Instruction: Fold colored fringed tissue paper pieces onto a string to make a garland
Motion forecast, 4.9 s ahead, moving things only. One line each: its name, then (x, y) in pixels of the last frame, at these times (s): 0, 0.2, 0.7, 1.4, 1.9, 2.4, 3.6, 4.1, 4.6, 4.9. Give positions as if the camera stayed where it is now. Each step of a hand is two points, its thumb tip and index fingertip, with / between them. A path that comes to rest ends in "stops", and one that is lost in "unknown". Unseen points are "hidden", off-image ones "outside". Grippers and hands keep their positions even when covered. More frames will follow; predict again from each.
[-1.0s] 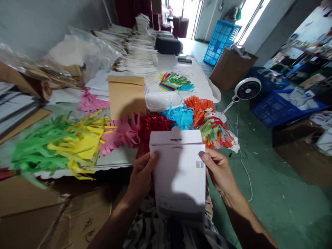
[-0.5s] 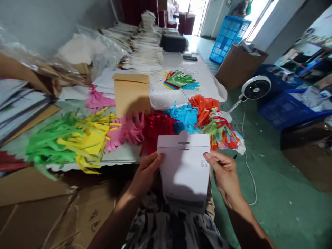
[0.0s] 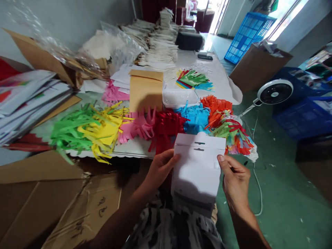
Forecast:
white printed packaging envelope: (197, 172) (198, 171) (191, 181) (191, 188) stops
left hand: (180, 156)/(183, 154) (179, 159)/(180, 154) (177, 152)/(177, 152) (178, 158)/(181, 158) (186, 161)/(180, 159) (181, 159)/(187, 156) (192, 182)/(193, 174) (191, 182)/(192, 176) (193, 185)/(194, 178) (193, 185)/(195, 177)
right hand: (219, 159)/(217, 156) (220, 159)/(219, 157) (211, 166)/(209, 161) (210, 162)/(206, 161) (205, 166)/(205, 161) (209, 167)/(205, 162) (201, 171)/(194, 166) (200, 170)/(191, 163) (198, 171)/(194, 157) (196, 176)/(193, 156)

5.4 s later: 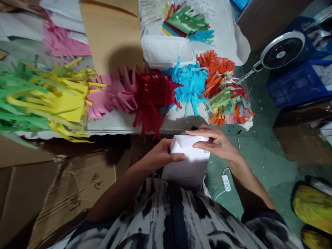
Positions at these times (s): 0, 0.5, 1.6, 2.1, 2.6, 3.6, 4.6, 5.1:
white printed packaging envelope: (187, 161) (184, 159) (185, 161) (184, 161) (185, 162) (183, 111) (191, 153) (191, 153)
brown kraft envelope: (113, 35) (113, 35) (113, 35) (113, 35) (114, 37) (115, 40) (173, 78) (162, 137)
left hand: (188, 159)/(187, 153) (183, 141)/(181, 148) (187, 157)/(185, 149) (187, 157)/(186, 144) (185, 141)/(183, 145) (78, 13)/(72, 12) unknown
right hand: (192, 146)/(187, 132) (189, 142)/(182, 127) (190, 145)/(185, 133) (193, 144)/(184, 130) (192, 142)/(189, 137) (192, 53)/(191, 58) (243, 25)/(218, 47) (214, 102)/(212, 92)

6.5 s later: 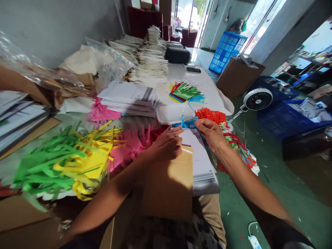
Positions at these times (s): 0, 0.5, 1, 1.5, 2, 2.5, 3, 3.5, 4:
white printed packaging envelope: (201, 163) (199, 161) (199, 162) (200, 163) (200, 161) (188, 157) (222, 174) (234, 173) (214, 182)
brown kraft envelope: (169, 183) (165, 180) (165, 180) (164, 180) (167, 173) (130, 155) (128, 174) stops
left hand: (177, 147)/(179, 149) (178, 147)/(181, 146) (177, 147)/(179, 148) (177, 147)/(178, 148) (174, 140)/(177, 141) (143, 124)/(146, 117) (200, 180)/(213, 164) (214, 150)/(205, 160) (195, 151)/(191, 162)
right hand: (195, 123)/(197, 125) (184, 134)/(185, 134) (183, 135)/(182, 136) (184, 135)/(184, 131) (202, 142)/(190, 135) (206, 186)/(194, 173) (246, 185)/(259, 166) (261, 172)/(250, 148) (232, 165)/(220, 154)

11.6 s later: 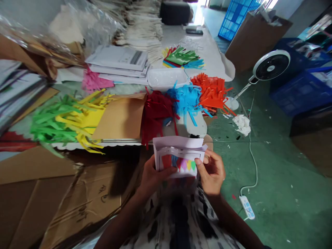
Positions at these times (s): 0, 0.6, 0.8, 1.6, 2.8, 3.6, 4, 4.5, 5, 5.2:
white printed packaging envelope: (178, 165) (184, 166) (184, 165) (184, 169) (185, 169) (185, 169) (186, 168) (185, 167) (183, 166) (182, 164)
left hand: (177, 169)/(169, 160) (163, 155)/(161, 142) (165, 153)/(163, 141) (169, 143)/(165, 139) (171, 138)/(175, 141) (186, 153)/(193, 143) (186, 148)/(192, 142) (194, 150)/(205, 149) (189, 145)/(200, 143) (188, 145)/(197, 141)
right hand: (196, 161)/(205, 151) (202, 162)/(210, 149) (203, 162)/(211, 150) (210, 153)/(214, 150) (210, 152)/(206, 149) (206, 151)/(203, 143) (203, 157)/(202, 150) (202, 157)/(201, 153) (200, 150)/(198, 146) (198, 149)/(198, 138)

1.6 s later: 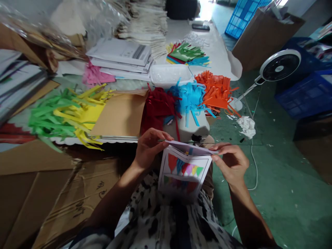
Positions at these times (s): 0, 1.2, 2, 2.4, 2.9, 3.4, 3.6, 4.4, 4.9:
white printed packaging envelope: (184, 172) (185, 172) (185, 171) (186, 171) (186, 170) (183, 168) (182, 166) (176, 166) (174, 167)
left hand: (169, 143)/(165, 139) (172, 138)/(176, 141) (187, 155)/(194, 144) (188, 149)/(193, 143) (195, 152)/(207, 152) (191, 146)/(202, 145) (189, 146)/(199, 143) (190, 148)/(203, 144) (189, 143)/(204, 141)
right hand: (212, 155)/(217, 153) (212, 155)/(209, 151) (208, 154)/(205, 145) (204, 159)/(204, 152) (204, 160)/(203, 156) (201, 152)/(200, 148) (200, 151)/(200, 139) (193, 152)/(193, 140) (193, 152)/(193, 141)

